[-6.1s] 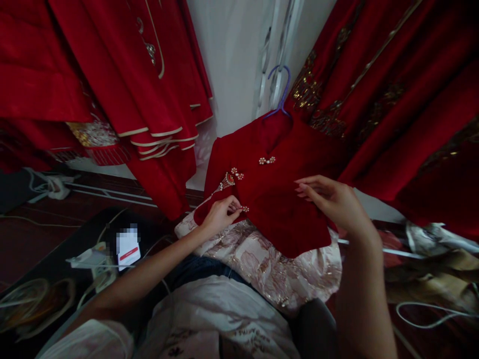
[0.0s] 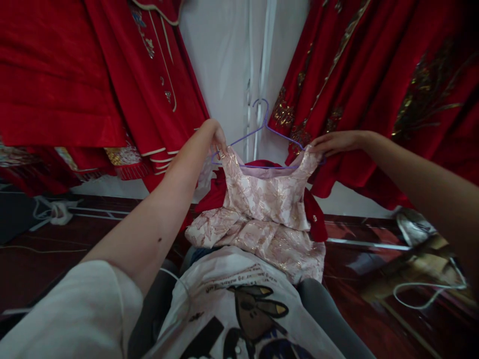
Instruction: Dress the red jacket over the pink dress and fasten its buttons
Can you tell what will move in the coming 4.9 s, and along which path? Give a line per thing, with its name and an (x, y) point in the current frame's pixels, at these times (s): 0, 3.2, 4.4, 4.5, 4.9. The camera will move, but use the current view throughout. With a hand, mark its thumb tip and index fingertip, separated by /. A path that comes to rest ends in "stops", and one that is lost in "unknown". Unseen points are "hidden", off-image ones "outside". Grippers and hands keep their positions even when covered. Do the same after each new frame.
right hand: (312, 151)/(308, 153) (294, 142)/(293, 142) stops

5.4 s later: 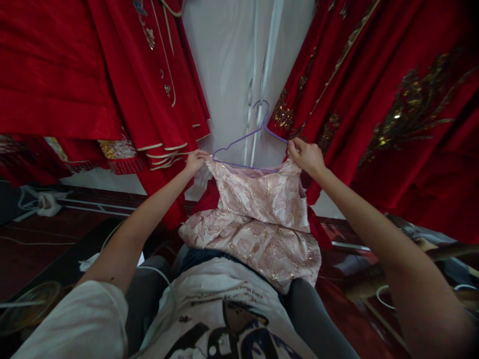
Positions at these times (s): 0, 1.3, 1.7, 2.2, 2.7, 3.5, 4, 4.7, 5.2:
red jacket with flower buttons: (210, 197) (210, 197) (210, 197) (211, 189) (209, 183) (229, 167) (230, 165) (234, 160) (239, 160)
pink brocade dress: (258, 219) (259, 220) (258, 221) (258, 206) (254, 206) (259, 205) (256, 204) stops
left hand: (205, 160)/(207, 156) (211, 159)/(212, 156) (226, 145)/(228, 141) (220, 163)/(218, 160) (213, 159)/(211, 162) (253, 162)/(255, 160) (242, 132)/(241, 138) (243, 145)/(233, 144) (246, 147)/(240, 144)
right hand: (291, 144)/(292, 148) (290, 145)/(291, 149) (291, 145)/(291, 149) (287, 148)/(283, 152) (288, 146)/(285, 153) (288, 143)/(292, 151) (268, 144)/(268, 150) (291, 141)/(289, 135) (327, 142)/(325, 140)

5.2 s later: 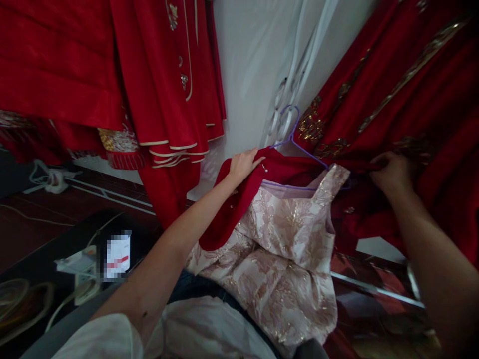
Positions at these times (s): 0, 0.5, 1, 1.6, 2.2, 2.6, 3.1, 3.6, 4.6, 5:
red jacket with flower buttons: (254, 175) (268, 172) (272, 172) (274, 171) (275, 174) (278, 185) (280, 189) (277, 191) (276, 197) (271, 194)
left hand: (264, 159)/(257, 153) (260, 158)/(256, 155) (261, 159)/(256, 158) (262, 160)/(255, 158) (261, 163)/(253, 160) (259, 163)/(253, 160) (264, 160)/(256, 155) (262, 194)/(257, 177) (274, 197)/(271, 189) (273, 196)/(271, 187)
right hand: (371, 168)/(368, 166) (364, 189)/(357, 183) (313, 182)/(313, 164) (335, 163)/(338, 158) (321, 179)/(326, 176) (275, 187)/(275, 174) (266, 195)/(273, 184) (288, 201)/(300, 178) (283, 196)/(286, 181) (282, 193)/(282, 183)

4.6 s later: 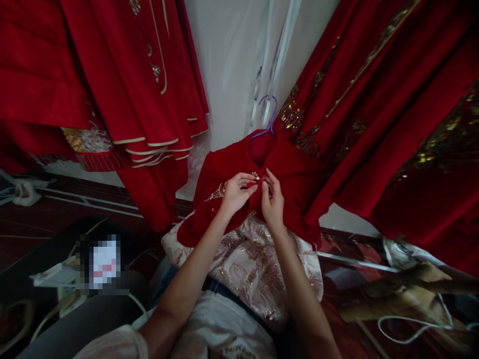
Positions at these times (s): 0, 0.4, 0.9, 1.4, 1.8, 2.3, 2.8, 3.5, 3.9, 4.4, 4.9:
left hand: (257, 188)/(254, 180) (256, 187)/(254, 178) (254, 184)/(258, 178) (258, 182)/(256, 180) (258, 181)/(257, 180) (260, 181)/(257, 179) (262, 178)/(258, 178) (262, 178)/(259, 179) (260, 177)/(261, 176) (260, 179)/(258, 181) (253, 192)/(253, 185)
right hand: (265, 185)/(268, 171) (264, 183)/(264, 173) (263, 178)/(262, 168) (263, 177)/(261, 168) (263, 178)/(262, 168) (264, 177)/(262, 168) (264, 176)/(264, 168) (263, 176)/(264, 169) (262, 175)/(264, 168) (263, 177)/(264, 170) (258, 197)/(262, 184)

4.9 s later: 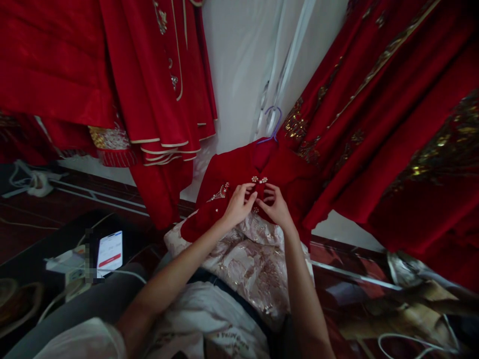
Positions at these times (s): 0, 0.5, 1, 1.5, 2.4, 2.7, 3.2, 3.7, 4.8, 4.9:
left hand: (256, 193)/(256, 187) (239, 191)/(254, 195) (249, 205)/(251, 194) (264, 216)/(262, 196) (227, 185)/(225, 185) (229, 187)/(226, 185) (228, 189)/(227, 185) (229, 187)/(229, 185) (266, 210)/(264, 212) (269, 212)/(266, 214)
right hand: (260, 199)/(264, 186) (263, 215)/(259, 196) (259, 210)/(262, 201) (258, 210)/(260, 202) (265, 206)/(264, 197) (237, 189)/(237, 183) (232, 186)/(233, 182) (232, 185)/(232, 183) (274, 220)/(270, 209) (277, 218)/(274, 205)

